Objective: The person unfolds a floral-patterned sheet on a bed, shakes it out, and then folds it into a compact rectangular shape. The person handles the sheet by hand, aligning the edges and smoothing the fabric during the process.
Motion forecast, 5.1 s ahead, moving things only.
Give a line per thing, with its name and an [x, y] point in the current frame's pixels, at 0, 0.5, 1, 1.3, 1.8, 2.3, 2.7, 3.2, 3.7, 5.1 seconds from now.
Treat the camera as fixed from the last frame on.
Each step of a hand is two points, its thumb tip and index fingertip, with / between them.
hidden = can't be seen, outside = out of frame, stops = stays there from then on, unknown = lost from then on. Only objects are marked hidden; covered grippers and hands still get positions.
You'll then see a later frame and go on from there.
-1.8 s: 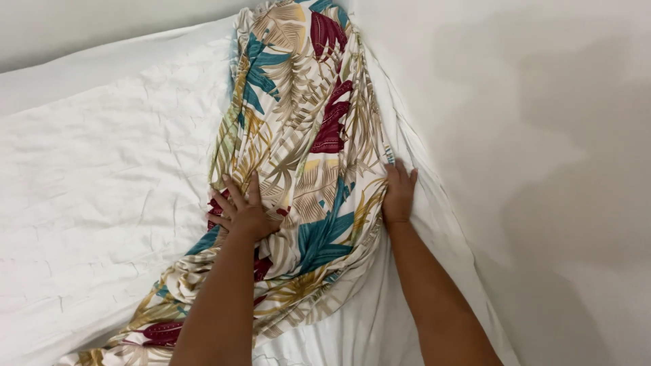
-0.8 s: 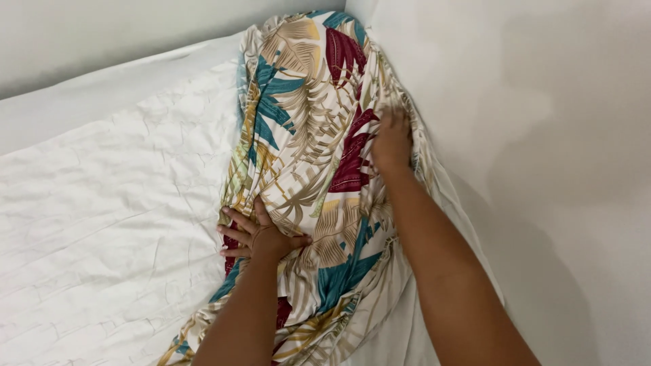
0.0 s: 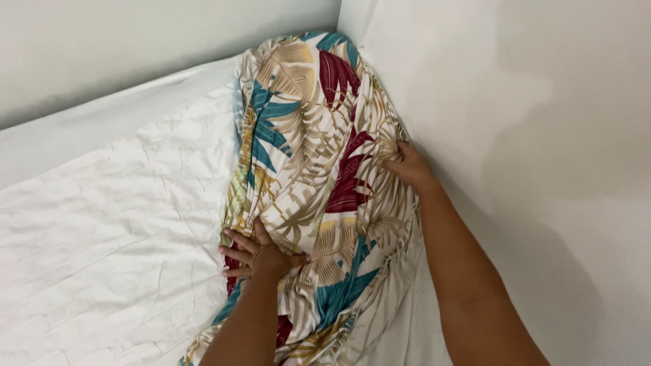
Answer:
floral-patterned fitted sheet: [313, 201] [307, 210] [318, 206] [317, 211] [321, 207] [321, 209] [320, 211] [316, 215] [319, 217] [299, 235]
left hand: [310, 261]/[253, 220] [338, 245]/[298, 192] [344, 234]/[315, 179] [345, 234]/[312, 176] [346, 234]/[312, 176] [346, 239]/[314, 182] [343, 239]/[311, 184] [339, 241]/[303, 185] [334, 234]/[295, 178] [196, 286]/[202, 251]
right hand: [377, 164]/[395, 143] [365, 155]/[392, 147] [383, 133]/[394, 152] [393, 153]/[408, 146] [384, 135]/[394, 112] [371, 150]/[394, 119] [369, 137]/[381, 119] [374, 159]/[390, 135] [429, 256]/[433, 228] [417, 258]/[423, 246]

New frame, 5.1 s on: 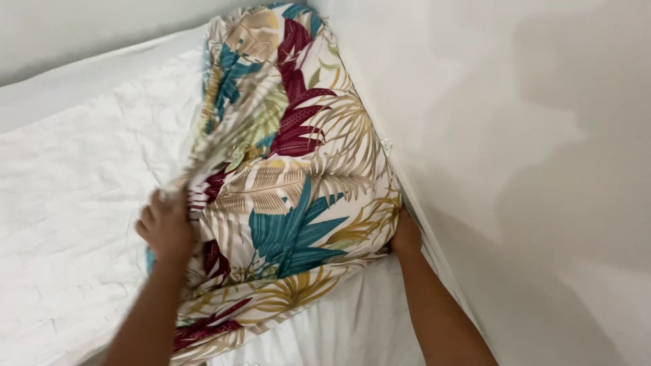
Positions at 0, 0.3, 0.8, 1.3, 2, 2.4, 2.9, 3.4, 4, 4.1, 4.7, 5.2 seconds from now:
floral-patterned fitted sheet: [280, 183] [275, 189] [278, 209] [270, 216] [268, 230] [270, 231] [270, 235] [253, 243] [261, 265] [262, 265] [274, 282] [269, 254]
left hand: [181, 219]/[187, 187] [297, 306]/[266, 258] [303, 311]/[269, 256] [299, 314]/[266, 255] [295, 315]/[259, 258] [293, 314]/[258, 256] [292, 319]/[253, 260] [279, 314]/[271, 286] [268, 362]/[276, 330] outside/[307, 359] outside outside
right hand: [390, 215]/[398, 207] [386, 214]/[397, 206] [393, 218]/[406, 202] [396, 248]/[417, 223] [417, 311]/[445, 300] [426, 323]/[450, 312] [435, 329]/[451, 315] [413, 316]/[444, 296] [432, 338]/[454, 332] [429, 337]/[455, 327] [451, 346]/[460, 321] outside/[448, 329]

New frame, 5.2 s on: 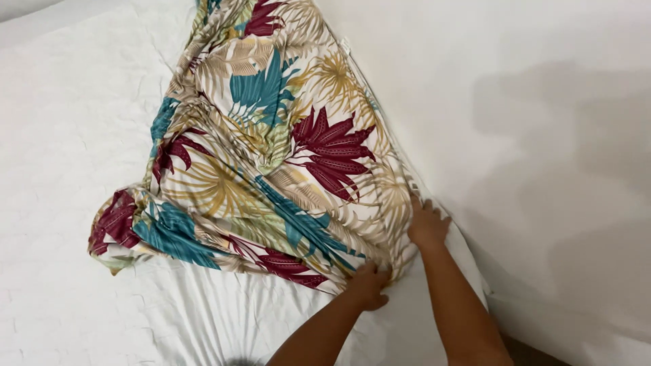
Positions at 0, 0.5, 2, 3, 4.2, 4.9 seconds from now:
floral-patterned fitted sheet: [270, 147] [266, 147] [270, 142] [274, 174] [309, 170] [287, 196]
left hand: [385, 303]/[389, 279] [369, 272]/[372, 246] [345, 252]/[328, 236] [354, 274]/[361, 263] [370, 333]/[376, 299] [410, 341]/[426, 327]
right hand: [414, 226]/[414, 197] [432, 222]/[427, 206] [432, 219]/[434, 202] [448, 223]/[447, 216] [484, 247]/[475, 239] [484, 268]/[478, 252]

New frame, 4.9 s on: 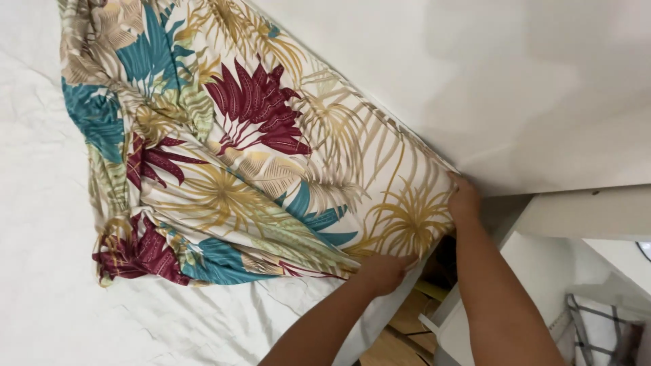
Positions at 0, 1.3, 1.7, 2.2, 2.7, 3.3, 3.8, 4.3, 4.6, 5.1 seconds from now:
floral-patterned fitted sheet: [239, 153] [241, 140] [232, 125] [238, 122] [230, 125] [245, 146] [256, 145] [243, 137] [250, 119] [246, 130]
left hand: [399, 273]/[412, 256] [372, 257]/[385, 234] [368, 241]/[380, 219] [360, 231]/[367, 214] [330, 188]/[329, 182] [343, 275]/[343, 272] [330, 271]/[327, 266] [272, 242]/[274, 233] [288, 227]/[290, 216] [314, 236]/[322, 228]
right hand: [456, 189]/[448, 175] [432, 161]/[434, 159] [425, 142]/[427, 141] [429, 140]/[431, 140] [390, 133]/[392, 124] [367, 131]/[373, 125] [363, 145]/[375, 145] [358, 148]/[367, 130] [366, 145]/[375, 126] [409, 131]/[411, 134]

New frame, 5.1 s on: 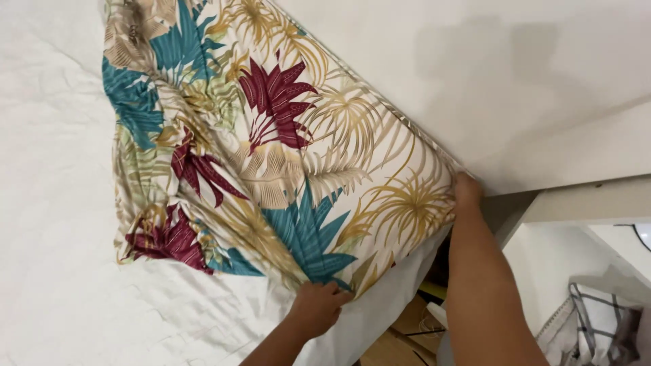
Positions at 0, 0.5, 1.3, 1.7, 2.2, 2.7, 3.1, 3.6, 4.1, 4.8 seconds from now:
floral-patterned fitted sheet: [267, 150] [217, 197] [246, 172] [248, 185] [250, 189] [271, 154] [270, 163] [258, 145] [247, 146] [241, 154]
left hand: [337, 309]/[349, 298] [347, 299]/[358, 288] [292, 299]/[287, 292] [295, 318]/[303, 305] [283, 328]/[292, 319] [189, 258]/[193, 238] [171, 329]/[175, 308] [199, 280]/[207, 277] [204, 265]/[210, 255] [79, 178]/[82, 170]
right hand: [462, 172]/[462, 175] [412, 176]/[414, 185] [435, 213]/[424, 207] [444, 220]/[432, 210] [437, 235]/[429, 226] [442, 243]/[453, 241] [440, 245]/[443, 244] [405, 238]/[405, 239] [219, 270]/[220, 264] [239, 302]/[252, 302]

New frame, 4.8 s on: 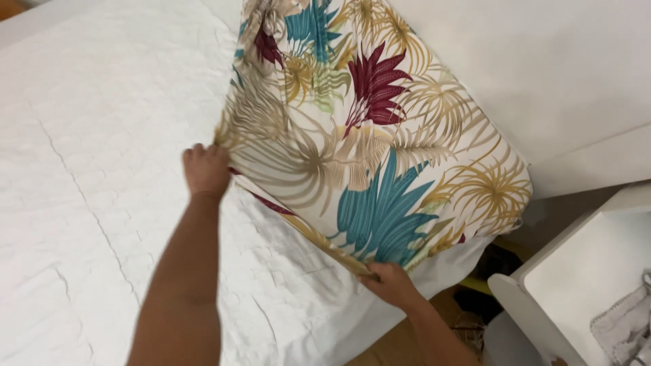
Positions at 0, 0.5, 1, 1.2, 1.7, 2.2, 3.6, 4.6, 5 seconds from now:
floral-patterned fitted sheet: [364, 140] [359, 133] [364, 132] [362, 124] [357, 128] [364, 136] [350, 136] [354, 142] [357, 134]
left hand: [220, 159]/[220, 153] [225, 211]/[230, 192] [319, 232]/[323, 216] [309, 215]/[310, 215] [285, 153]/[289, 149] [304, 169]/[303, 168] [240, 256]/[255, 244] [259, 200]/[286, 188] [258, 239]/[288, 241]
right hand: [360, 277]/[371, 277] [351, 276]/[355, 274] [329, 230]/[330, 206] [308, 240]/[311, 225] [326, 276]/[331, 276] [350, 244]/[347, 242] [346, 240]/[339, 243] [372, 278]/[348, 259] [363, 242]/[351, 231]

